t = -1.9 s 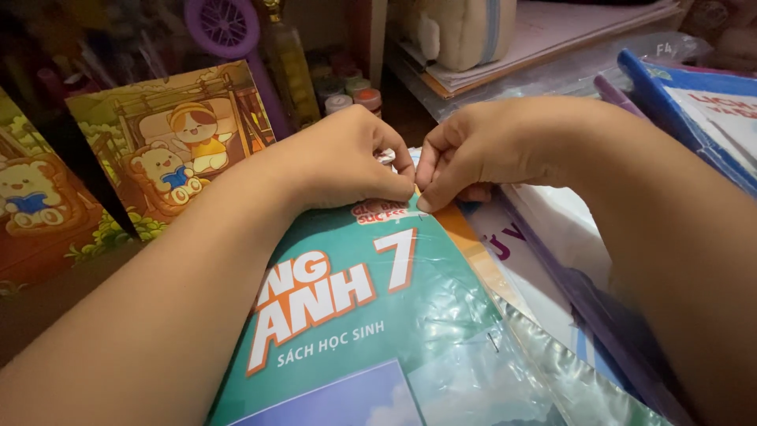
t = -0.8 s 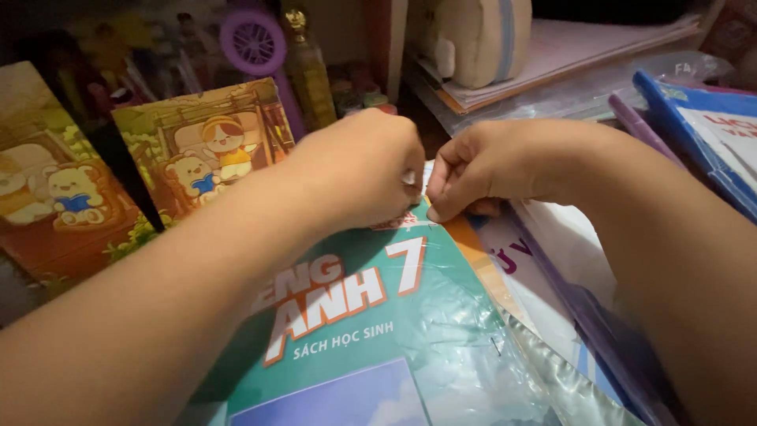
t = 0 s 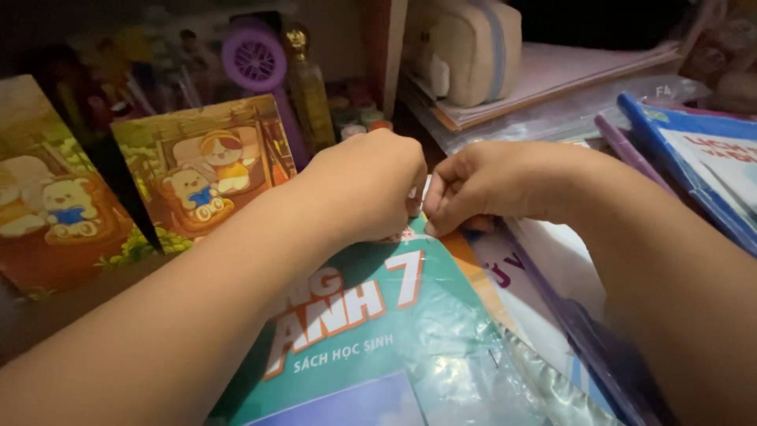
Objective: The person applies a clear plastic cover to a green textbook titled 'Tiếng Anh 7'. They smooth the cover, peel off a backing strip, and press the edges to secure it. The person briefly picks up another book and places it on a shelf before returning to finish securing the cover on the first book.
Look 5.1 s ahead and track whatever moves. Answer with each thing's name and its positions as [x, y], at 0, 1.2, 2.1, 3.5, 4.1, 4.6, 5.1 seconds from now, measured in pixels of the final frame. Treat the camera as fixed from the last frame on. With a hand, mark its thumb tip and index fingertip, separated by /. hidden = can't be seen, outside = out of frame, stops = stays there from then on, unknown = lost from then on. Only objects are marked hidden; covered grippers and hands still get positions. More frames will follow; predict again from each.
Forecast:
small crumpled white paper scrap: [413, 192] [391, 195] [333, 192] [313, 230] stops
green Tiếng Anh 7 textbook: [381, 364] [378, 366] [363, 361] [364, 363] [365, 361] [366, 358] [358, 361]
left hand: [397, 209]/[402, 204] [392, 200]/[390, 210] [347, 207]/[348, 203] [339, 254]/[347, 234] [336, 254]/[350, 233] stops
right hand: [432, 236]/[443, 222] [426, 239]/[440, 222] [435, 224]/[427, 217] [436, 232]/[425, 228] [429, 236]/[418, 227] [435, 222]/[424, 215] [427, 235]/[417, 227]

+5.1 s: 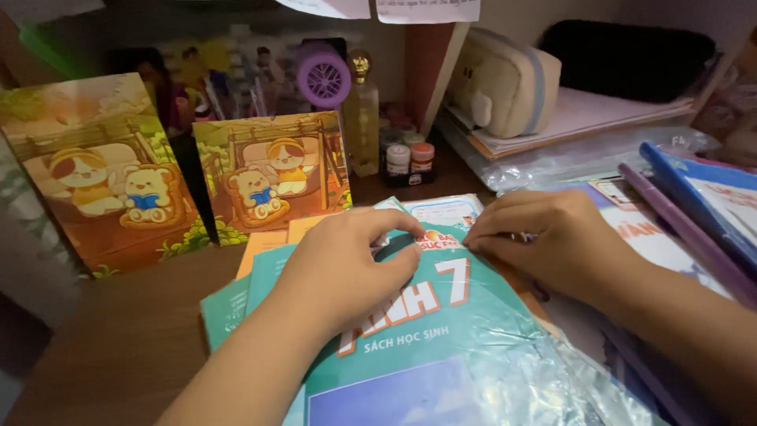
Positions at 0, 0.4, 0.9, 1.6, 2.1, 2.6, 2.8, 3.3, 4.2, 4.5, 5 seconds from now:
small crumpled white paper scrap: [380, 243] [382, 242] [381, 241] hidden hidden hidden hidden hidden hidden [249, 249] [262, 272]
left hand: [408, 259]/[416, 243] [411, 261]/[418, 243] [415, 258]/[420, 243] [347, 205]/[360, 191] [277, 239]/[297, 260] [200, 257]/[219, 241] [217, 252]/[243, 227] [229, 248]/[247, 244] [224, 239]/[241, 236] [239, 243]/[251, 218] [248, 259]/[267, 259]
right hand: [483, 250]/[473, 242] [478, 245]/[472, 237] [491, 252]/[480, 243] [494, 227]/[477, 214] [498, 232]/[473, 207] [496, 231]/[468, 221] [495, 231]/[467, 222] [502, 229]/[471, 217] [499, 231]/[473, 222] stops

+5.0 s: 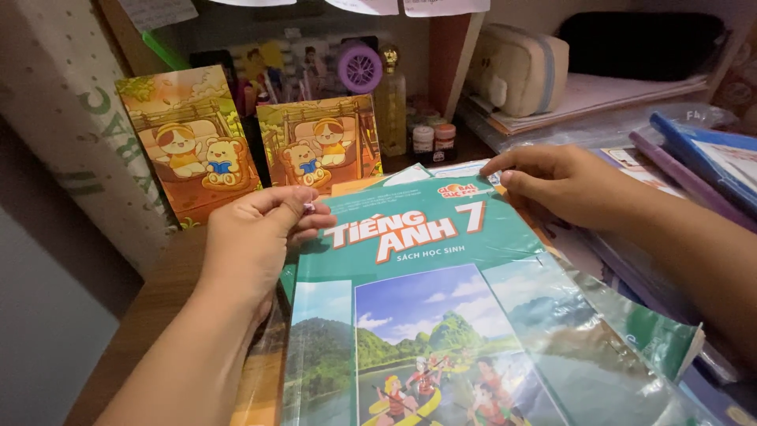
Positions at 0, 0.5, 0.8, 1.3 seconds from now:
small crumpled white paper scrap: [310, 207] [141, 217] hidden hidden
left hand: [300, 194]/[314, 198] [129, 214]/[135, 210] [115, 227]/[118, 236] [315, 227]/[272, 243]
right hand: [509, 182]/[488, 181] [506, 189]/[486, 176] [500, 192]/[481, 179] [484, 205]/[521, 233]

